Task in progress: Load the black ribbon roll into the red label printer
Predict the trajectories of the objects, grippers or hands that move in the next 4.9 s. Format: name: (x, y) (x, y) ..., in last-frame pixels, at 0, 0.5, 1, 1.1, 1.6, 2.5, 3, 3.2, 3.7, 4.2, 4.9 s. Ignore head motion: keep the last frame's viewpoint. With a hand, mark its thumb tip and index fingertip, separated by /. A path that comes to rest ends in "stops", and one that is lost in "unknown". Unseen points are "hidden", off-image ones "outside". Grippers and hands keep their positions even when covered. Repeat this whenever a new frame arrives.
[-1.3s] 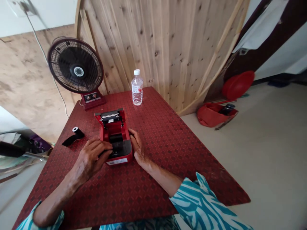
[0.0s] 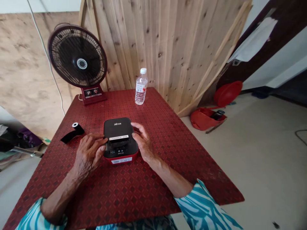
black ribbon roll with white core: hidden hidden hidden hidden (119, 137) (118, 132) (117, 131) (87, 118) (94, 127) stops
black ribbon roll with white core: (78, 128) (78, 128) (78, 128) (78, 128) (78, 128) (78, 128) (78, 128) (78, 128) (78, 129) (78, 129) (109, 133)
left hand: (103, 146)/(108, 141) (106, 143)/(104, 132) (108, 145)/(105, 134) (108, 145)/(105, 134) (108, 146)/(106, 134) (119, 134)/(123, 135) (116, 136)/(121, 124) (90, 122)/(89, 110) (91, 124)/(89, 120) (80, 131)/(81, 125) (110, 139)/(113, 132)

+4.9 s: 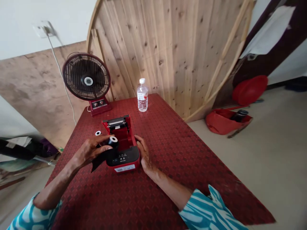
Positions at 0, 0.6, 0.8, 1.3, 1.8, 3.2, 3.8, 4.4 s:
black ribbon roll with white core: (110, 141) (120, 143) (121, 143) (123, 144) (120, 144) hidden hidden hidden
left hand: (111, 147)/(114, 140) (123, 145)/(125, 143) (124, 143)/(126, 141) (120, 154)/(121, 154) (121, 164)/(123, 161) (108, 153)/(106, 142) stops
right hand: (138, 142)/(133, 136) (138, 141)/(133, 136) (138, 141)/(133, 136) (138, 141)/(133, 136) (134, 116)/(128, 116) (137, 140)/(134, 135) stops

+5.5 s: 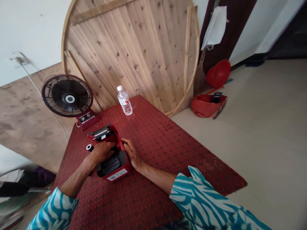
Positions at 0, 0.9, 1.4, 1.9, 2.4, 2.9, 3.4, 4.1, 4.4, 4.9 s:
black ribbon roll with white core: (90, 149) (90, 149) (90, 149) (91, 150) (82, 157) (108, 147) (111, 150) (112, 153) stops
black ribbon roll with white core: (112, 151) (85, 141) (88, 142) stops
left hand: (113, 152)/(117, 151) (86, 141)/(83, 139) (84, 146)/(85, 141) (90, 153)/(91, 146) (82, 158)/(83, 150) (113, 151)/(112, 144) (113, 152)/(117, 148) (109, 164)/(112, 164) (111, 173)/(115, 170) (111, 175)/(115, 170)
right hand: (125, 144)/(120, 140) (125, 144)/(122, 141) (125, 145)/(121, 141) (125, 144)/(121, 141) (126, 144)/(121, 140) (125, 144)/(120, 141) (125, 145)/(120, 140) (125, 144)/(121, 140) (124, 140)/(121, 136) (116, 138)/(114, 140)

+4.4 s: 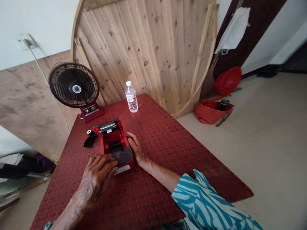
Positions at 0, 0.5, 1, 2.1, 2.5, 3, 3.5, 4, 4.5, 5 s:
black ribbon roll with white core: (116, 146) (116, 146) (116, 146) (116, 146) (116, 146) (115, 144) (114, 143) (96, 142) stops
left hand: (115, 166)/(120, 164) (115, 169)/(120, 164) (100, 160)/(105, 153) (104, 158)/(102, 145) (104, 158)/(102, 145) (118, 145)/(121, 146) (114, 147)/(118, 137) (98, 144)/(96, 141) (88, 133)/(86, 130) (91, 137)/(90, 135)
right hand: (129, 136)/(126, 131) (122, 132)/(119, 134) (126, 139)/(123, 132) (130, 138)/(124, 133) stops

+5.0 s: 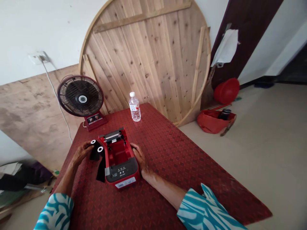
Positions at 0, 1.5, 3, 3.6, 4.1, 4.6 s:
black ribbon roll with white core: (95, 144) (121, 159) hidden hidden hidden (120, 159)
left hand: (95, 146)/(93, 144) (117, 165)/(121, 164) (108, 157)/(103, 148) (108, 168)/(104, 155) (108, 169)/(106, 154) (106, 166)/(104, 154)

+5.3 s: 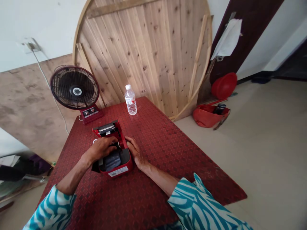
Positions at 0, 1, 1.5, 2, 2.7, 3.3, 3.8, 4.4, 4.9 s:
black ribbon roll with white core: (95, 141) (95, 141) (97, 143) (89, 153) (112, 147) (115, 149) (112, 149) hidden hidden
black ribbon roll with white core: (114, 146) (93, 135) stops
left hand: (115, 148)/(118, 144) (88, 134)/(87, 131) (98, 145)/(98, 141) (90, 147)/(94, 139) (114, 150)/(118, 143) (109, 154)/(112, 149) (112, 167)/(116, 166) (109, 175)/(117, 172) (102, 166)/(104, 157)
right hand: (128, 142)/(124, 138) (128, 142)/(124, 138) (127, 142)/(124, 138) (127, 142)/(124, 138) (128, 142)/(124, 138) (128, 143)/(124, 138) (127, 143)/(124, 138) (121, 135)/(119, 139) (125, 145)/(122, 135)

